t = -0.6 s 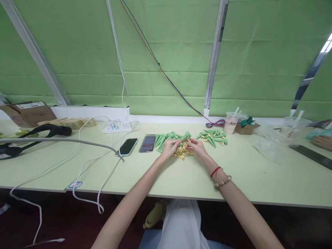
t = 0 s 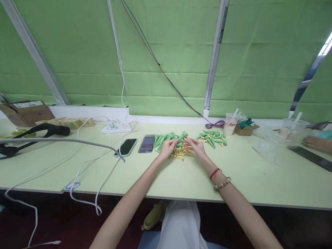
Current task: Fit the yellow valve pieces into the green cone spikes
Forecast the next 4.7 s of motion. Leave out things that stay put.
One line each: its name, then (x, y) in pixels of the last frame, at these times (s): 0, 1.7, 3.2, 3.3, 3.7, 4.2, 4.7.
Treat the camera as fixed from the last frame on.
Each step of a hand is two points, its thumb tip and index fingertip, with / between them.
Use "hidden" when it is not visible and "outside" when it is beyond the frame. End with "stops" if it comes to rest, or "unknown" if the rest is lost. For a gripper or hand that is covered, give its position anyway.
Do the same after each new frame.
green cone spike: (182, 138) (183, 139) (183, 139) (182, 139) (183, 138) (166, 131) (164, 138)
left hand: (180, 140)/(181, 146) (180, 140)/(181, 145) (179, 140)/(180, 148) (178, 139)/(177, 149) (177, 138)/(176, 148) (163, 134)/(168, 137) (166, 140)/(168, 138)
right hand: (186, 140)/(185, 141) (186, 142)/(188, 145) (186, 146)/(188, 148) (184, 143)/(187, 144) (185, 138)/(182, 141) (188, 142)/(189, 143) (193, 144)/(193, 140)

